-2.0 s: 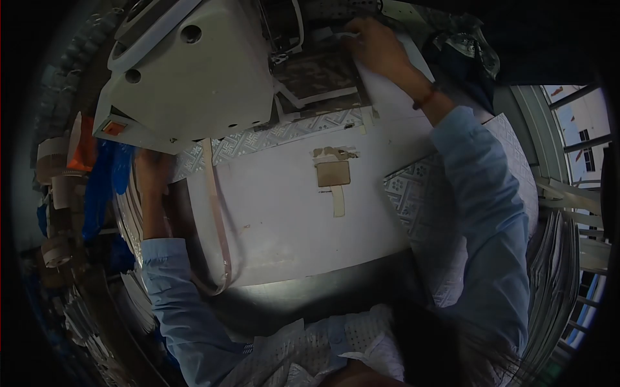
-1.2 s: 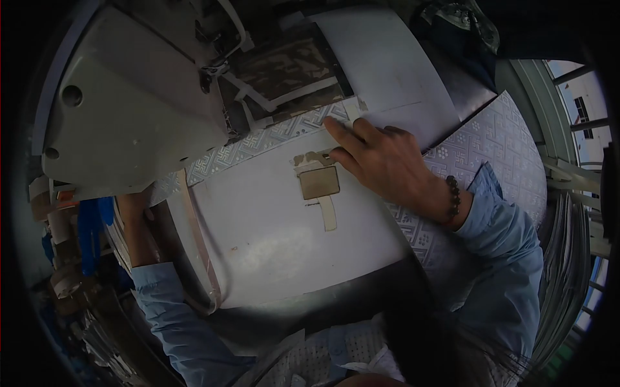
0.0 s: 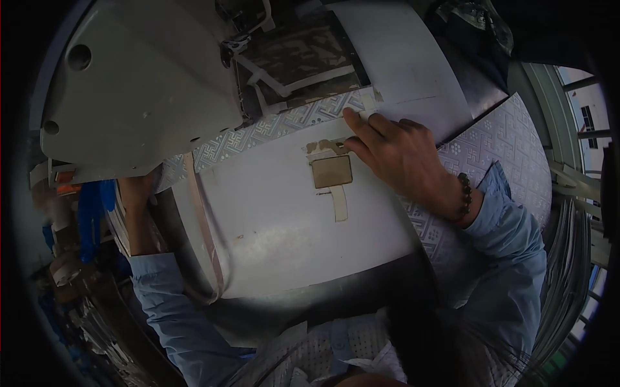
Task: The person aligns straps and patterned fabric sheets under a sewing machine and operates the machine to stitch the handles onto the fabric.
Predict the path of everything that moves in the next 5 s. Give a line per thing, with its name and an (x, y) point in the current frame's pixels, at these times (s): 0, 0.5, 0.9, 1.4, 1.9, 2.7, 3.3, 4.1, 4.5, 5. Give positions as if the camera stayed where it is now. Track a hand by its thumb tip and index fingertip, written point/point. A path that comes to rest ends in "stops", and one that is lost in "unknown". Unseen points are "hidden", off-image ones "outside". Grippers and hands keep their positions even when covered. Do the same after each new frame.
silver patterned fabric sheet: (263, 132) (242, 136) (225, 142) (219, 144) (192, 158) (200, 155) stops
beige handle strap: (213, 256) (213, 256) (213, 256) (213, 256) (213, 256) (226, 271) (244, 287) (306, 364) (318, 374) (286, 363)
left hand: (151, 159)/(139, 146) (152, 153)/(141, 135) (153, 153)/(135, 130) (154, 153)/(134, 131) (156, 219)/(134, 189) (189, 214)/(174, 186) (236, 274)/(255, 257) outside/(396, 168) unknown
right hand: (350, 149)/(349, 115) (352, 148)/(343, 117) (352, 146)/(341, 115) (351, 146)/(342, 114) (350, 145)/(345, 116) (352, 145)/(345, 115) (309, 309)/(287, 278) (333, 333)/(312, 337) (316, 350)/(309, 342) (459, 286)/(401, 210)

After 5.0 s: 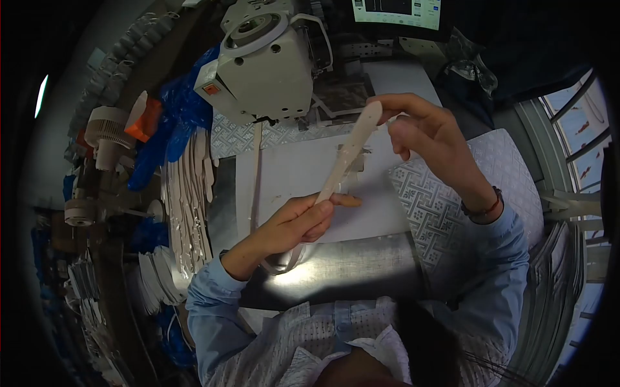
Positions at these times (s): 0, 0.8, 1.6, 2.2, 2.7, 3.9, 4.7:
beige handle strap: (291, 259) (296, 253) (295, 250) (298, 249) (296, 251) (293, 241) (290, 250)
left hand: (328, 204)/(354, 202) (313, 154)/(326, 136) (309, 145)/(322, 129) (309, 144)/(320, 128) (308, 153)/(317, 134) (307, 150)/(316, 135) (302, 168)/(310, 149)
right hand: (385, 132)/(367, 119) (330, 122)/(318, 113) (337, 121)/(319, 118) (335, 119)/(316, 117) (338, 128)/(319, 127) (336, 127)/(319, 124) (339, 162)/(323, 154)

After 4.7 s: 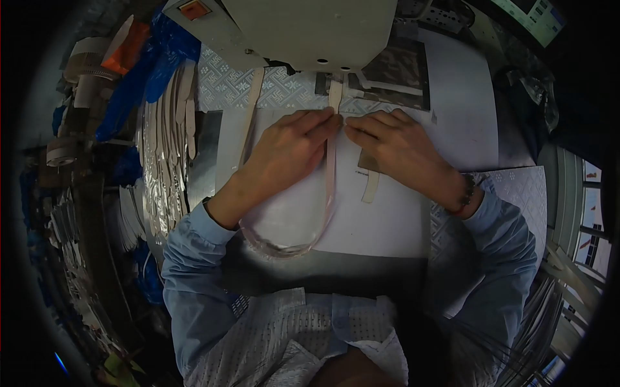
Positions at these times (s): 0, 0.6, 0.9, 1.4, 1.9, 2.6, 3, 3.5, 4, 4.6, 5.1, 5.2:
silver patterned fabric sheet: (286, 92) (286, 92) (286, 92) (286, 92) (265, 78) (145, 291) (209, 251) hidden hidden hidden hidden hidden
beige handle strap: (286, 252) (286, 247) (286, 247) (286, 247) (257, 246) (238, 291) (259, 243) hidden hidden hidden hidden hidden
silver patterned fabric sheet: (509, 198) (509, 198) (509, 198) (509, 198) (509, 198) (482, 195) (492, 216) (492, 253) (550, 287) (418, 247) (368, 167) (369, 169)
left hand: (319, 142)/(337, 121) (276, 147)/(281, 118) (211, 125)/(218, 102) (219, 86)/(228, 78) (237, 73)/(234, 53) (163, 304)/(152, 304) (233, 260)/(228, 264) (99, 265)/(79, 246) (475, 274)/(495, 250) (356, 146)/(364, 84) (233, 104)/(260, 77) (227, 103)/(256, 76)
right hand: (370, 147)/(353, 131) (354, 166)/(355, 132) (354, 168)/(356, 131) (354, 174)/(357, 132) (380, 215)/(382, 182) (474, 186)/(458, 149) (473, 198)/(476, 165) (537, 246)/(537, 236) unknown

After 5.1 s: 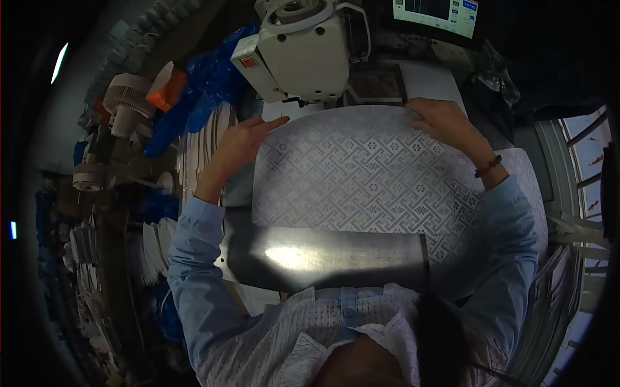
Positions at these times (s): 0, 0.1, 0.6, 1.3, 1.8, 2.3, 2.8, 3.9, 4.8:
silver patterned fabric sheet: (363, 172) (364, 173) (356, 178) (388, 131) (378, 130) (366, 126) (367, 129) (369, 128) (394, 125)
left hand: (266, 138)/(284, 118) (261, 137)/(282, 117) (275, 137)/(300, 127) (309, 90)/(308, 80) (296, 94)/(290, 81) (336, 170)/(313, 135) (336, 171)/(314, 134) (330, 176)/(316, 136) (305, 166)/(298, 129)
right hand: (414, 126)/(409, 107) (420, 124)/(412, 107) (439, 143)/(425, 135) (436, 76)/(429, 67) (429, 67)/(435, 60) (441, 84)/(448, 82) (447, 87)/(452, 84) (455, 111)/(457, 95) (451, 125)/(459, 101)

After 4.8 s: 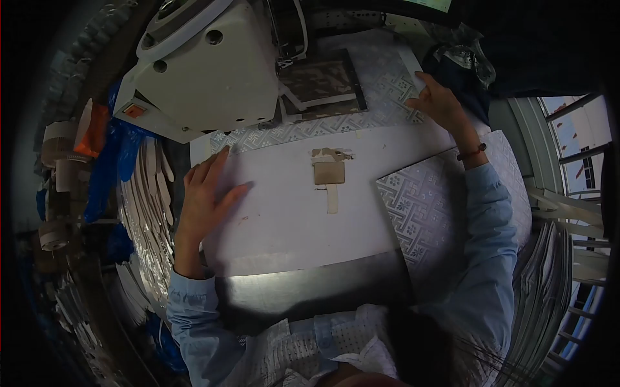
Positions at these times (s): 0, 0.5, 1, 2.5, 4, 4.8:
silver patterned fabric sheet: (339, 124) (328, 126) (327, 126) (327, 117) (379, 103) (379, 103)
beige handle strap: hidden hidden hidden (158, 191) (196, 191) (359, 299)
left hand: (243, 190)/(225, 149) (242, 191)/(230, 155) (244, 190)/(232, 158) (152, 153)/(140, 137) (184, 156)/(181, 135) (418, 270)/(422, 271)
right hand: (409, 104)/(416, 73) (409, 103)/(415, 81) (409, 102)/(414, 81) (414, 99)/(415, 80) (190, 261)/(171, 245) (544, 107)/(510, 77)

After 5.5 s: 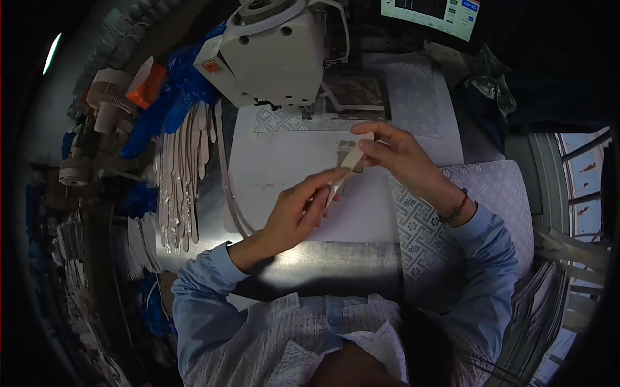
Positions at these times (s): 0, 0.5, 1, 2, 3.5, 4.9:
silver patterned fabric sheet: hidden hidden (238, 269) (238, 269) (229, 267) (203, 291)
beige handle strap: hidden hidden (227, 319) (268, 255) (266, 258) (242, 304)
beige handle strap: (254, 232) (222, 232) (247, 252) hidden hidden (242, 218)
patterned fabric panel with handle: hidden hidden (223, 299) (223, 299) (221, 289) (204, 317)
left hand: (326, 192)/(340, 169) (319, 215)/(332, 202) (273, 290)/(266, 282) (278, 266)/(278, 270) (250, 270)/(251, 267) (224, 308)/(225, 303)
right hand: (362, 142)/(352, 134) (357, 161)/(353, 148) (326, 235)/(321, 222) (282, 244)/(275, 239) (265, 238)/(269, 238) (268, 247)/(274, 239)

